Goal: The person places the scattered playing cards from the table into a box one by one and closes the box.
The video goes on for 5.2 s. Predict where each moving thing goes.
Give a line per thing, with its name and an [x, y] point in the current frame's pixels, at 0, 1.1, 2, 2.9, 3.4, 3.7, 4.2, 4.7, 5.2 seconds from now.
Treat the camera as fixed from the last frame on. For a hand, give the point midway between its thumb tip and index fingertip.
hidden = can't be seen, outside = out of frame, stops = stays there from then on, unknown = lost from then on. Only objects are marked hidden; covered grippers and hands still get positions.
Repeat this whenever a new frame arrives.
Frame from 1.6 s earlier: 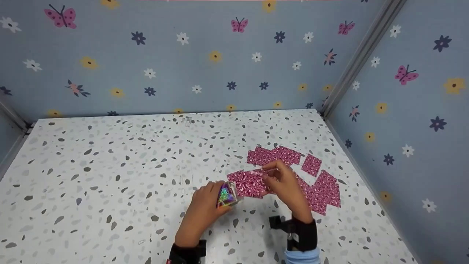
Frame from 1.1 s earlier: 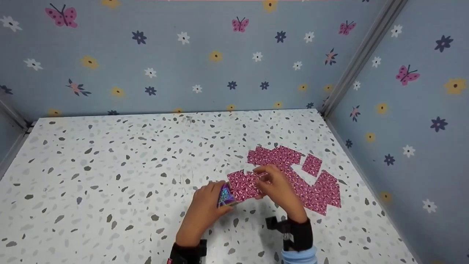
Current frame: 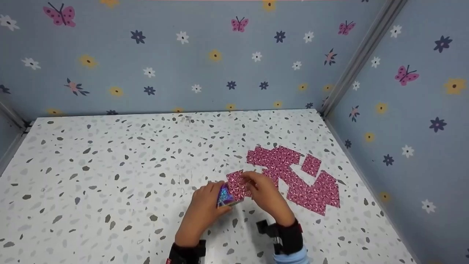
pink patterned playing card: hidden [253, 185] [252, 185] [252, 196] [254, 196] [256, 194] [257, 182] [254, 174] [247, 187]
right hand: [238, 177] [250, 174] [250, 178] [252, 186] [257, 185] [258, 178] [262, 170] [261, 169] [252, 173]

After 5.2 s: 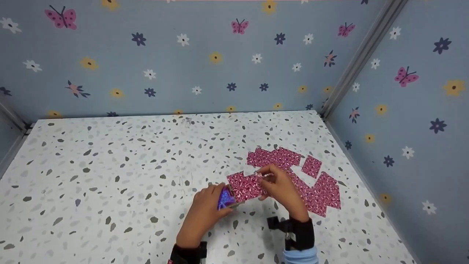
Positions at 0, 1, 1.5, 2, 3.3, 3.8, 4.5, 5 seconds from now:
pink patterned playing card: [248, 188] [239, 191] [238, 193] [237, 193] hidden hidden hidden hidden
pink patterned playing card: hidden [274, 180] [274, 180] [274, 180] [274, 180] [272, 185] [269, 189] [267, 198]
right hand: [253, 175] [239, 180] [238, 182] [236, 181] [270, 170] [271, 174] [267, 181] [265, 189]

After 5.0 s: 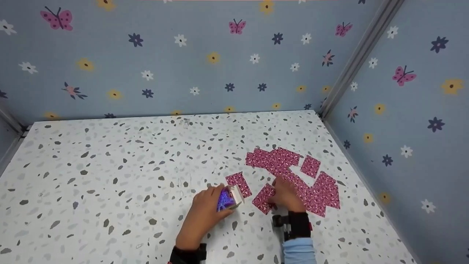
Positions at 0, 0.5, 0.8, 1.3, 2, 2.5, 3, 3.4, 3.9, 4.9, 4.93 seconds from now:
pink patterned playing card: [266, 199] [268, 198] [269, 196] [268, 188] [248, 188] [242, 191] [240, 193] [238, 193] [236, 195] hidden hidden
right hand: [264, 190] [270, 189] [268, 182] [268, 175] [249, 176] [244, 178] [240, 180] [237, 180] [232, 182] [236, 178] [236, 178]

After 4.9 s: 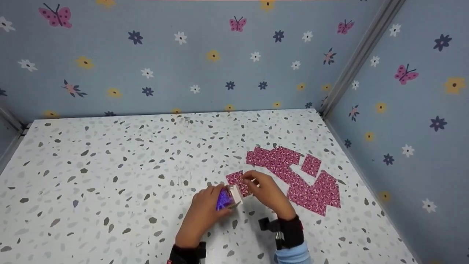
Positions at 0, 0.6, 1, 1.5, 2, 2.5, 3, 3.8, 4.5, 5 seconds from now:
pink patterned playing card: [239, 183] [236, 181] [238, 182] [239, 183] [239, 183] [237, 185] [234, 185] [240, 206] [245, 201] [254, 190]
right hand: [236, 177] [228, 187] [232, 194] [233, 190] [233, 191] [232, 192] [228, 189] [237, 195] [242, 187] [252, 175]

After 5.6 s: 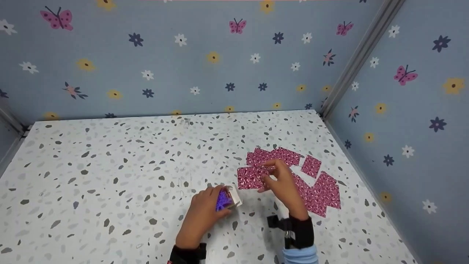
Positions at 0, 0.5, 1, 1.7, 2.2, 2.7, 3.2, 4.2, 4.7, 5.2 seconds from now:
pink patterned playing card: [252, 177] [242, 188] [242, 188] [240, 190] [236, 193] [234, 194] [229, 193] hidden hidden hidden
right hand: [256, 168] [246, 174] [248, 175] [245, 176] [238, 181] [235, 185] [228, 188] [279, 174] [315, 182] [336, 191]

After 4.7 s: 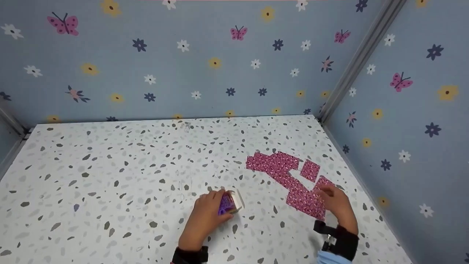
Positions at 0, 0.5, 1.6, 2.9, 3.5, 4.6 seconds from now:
pink patterned playing card: [331, 200] [330, 200] [331, 200] [280, 189] [263, 191] [252, 199]
right hand: [314, 186] [334, 195] [330, 204] [281, 181] [266, 184] [252, 186]

